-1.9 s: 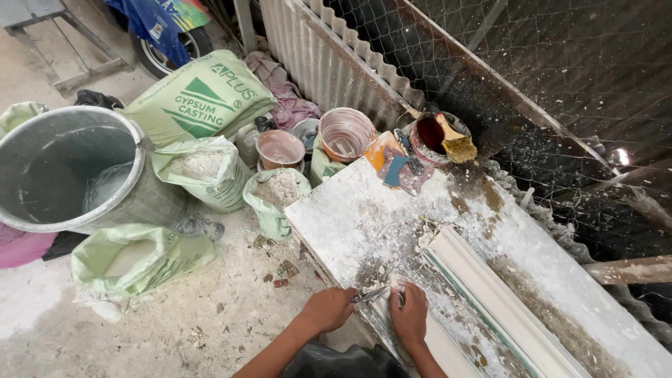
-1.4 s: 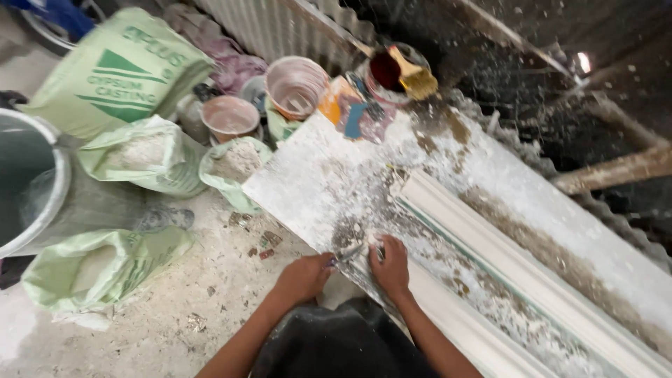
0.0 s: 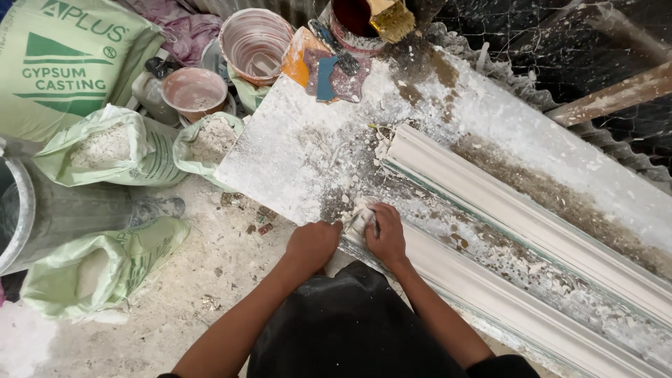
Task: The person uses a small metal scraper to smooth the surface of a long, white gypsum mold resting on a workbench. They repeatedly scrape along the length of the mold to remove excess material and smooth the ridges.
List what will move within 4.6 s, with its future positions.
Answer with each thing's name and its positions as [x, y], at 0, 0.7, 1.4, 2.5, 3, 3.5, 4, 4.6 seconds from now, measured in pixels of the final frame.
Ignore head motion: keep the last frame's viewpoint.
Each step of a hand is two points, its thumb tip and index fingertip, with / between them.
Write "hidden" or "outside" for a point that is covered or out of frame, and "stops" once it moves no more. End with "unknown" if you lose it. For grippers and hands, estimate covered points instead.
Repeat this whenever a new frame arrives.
small metal scraper with purple handle: [349, 220] [352, 214] [357, 208] [235, 139] [253, 151] [249, 157] [245, 162] hidden
left hand: [336, 234]/[333, 231] [365, 223]/[358, 224] [346, 221]/[340, 221] [235, 139]/[241, 138] [252, 156]/[258, 154] [239, 149]/[235, 147] [261, 177]/[256, 173] [274, 188]/[275, 186]
right hand: [371, 224]/[373, 220] [371, 224]/[372, 214] [371, 223]/[377, 223] [382, 213]/[377, 206] stops

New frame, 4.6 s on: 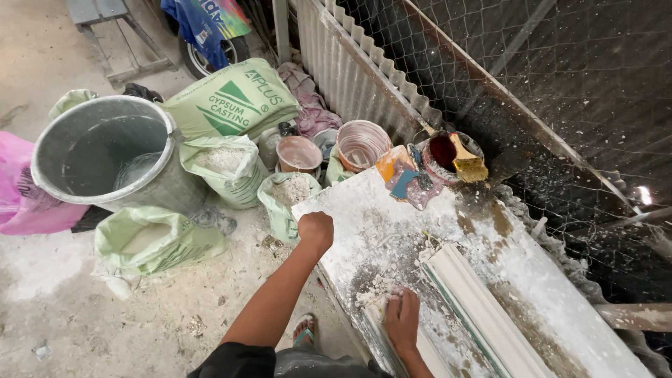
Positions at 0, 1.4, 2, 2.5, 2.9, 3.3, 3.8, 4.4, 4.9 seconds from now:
small metal scraper with purple handle: hidden [373, 259] [367, 272] [400, 245] [403, 240] [401, 234] [401, 234] [399, 230] [407, 230]
left hand: [322, 231]/[323, 230] [357, 273]/[360, 256] [356, 278]/[359, 270] [385, 255]/[388, 247] [387, 251]/[395, 243] [383, 244]/[392, 236] [391, 240]/[393, 235] [391, 232]/[394, 228] [392, 236]/[397, 229]
right hand: [395, 297]/[396, 291] [423, 334]/[421, 348] [434, 348]/[435, 342] [432, 268]/[438, 260] [413, 235]/[418, 234] [414, 233]/[415, 242] [430, 234]/[429, 230] [431, 232]/[428, 229] [428, 234]/[428, 237]

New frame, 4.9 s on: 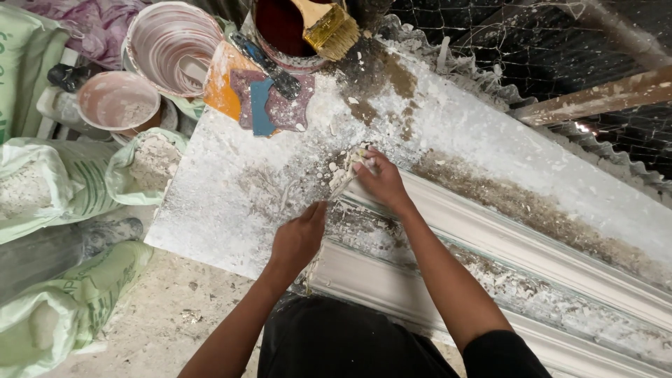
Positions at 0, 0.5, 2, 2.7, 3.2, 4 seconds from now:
small metal scraper with purple handle: [333, 196] [344, 188] [332, 181] [337, 179] [344, 180] hidden
left hand: [321, 218]/[321, 202] [334, 206]/[332, 199] [325, 200]/[324, 185] [327, 203]/[324, 184] [336, 199]/[332, 189] [343, 184]/[344, 182]
right hand: [358, 166]/[359, 161] [369, 168]/[370, 159] [372, 171]/[373, 164] [362, 176]/[368, 172] [362, 179]/[369, 163] [367, 178]/[370, 166]

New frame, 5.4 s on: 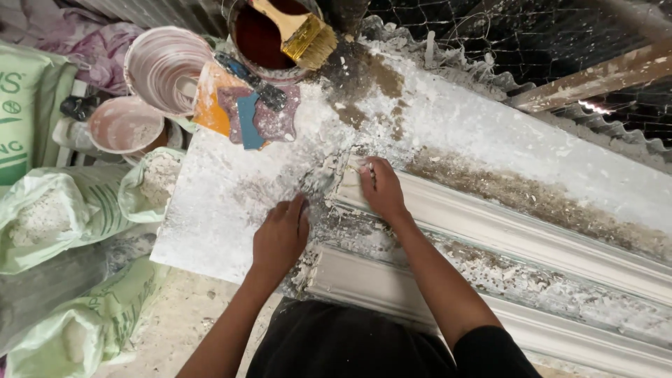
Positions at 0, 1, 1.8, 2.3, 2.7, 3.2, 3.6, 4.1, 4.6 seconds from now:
small metal scraper with purple handle: [313, 189] [328, 163] [196, 212] [273, 212] [352, 232] [401, 290] [377, 297] stops
left hand: [305, 217]/[301, 196] [319, 188]/[321, 170] [194, 224]/[202, 218] [278, 241]/[263, 221] [361, 257]/[351, 247] [390, 302]/[381, 286] [363, 308]/[361, 288] [360, 309]/[361, 285] [357, 305]/[354, 284]
right hand: [363, 168]/[361, 162] [365, 173]/[366, 167] [346, 217]/[353, 201] [367, 252]/[373, 249] [403, 276]/[407, 275] [417, 318]/[409, 286] [396, 313]/[385, 290] [401, 311]/[387, 288] [394, 310]/[382, 287]

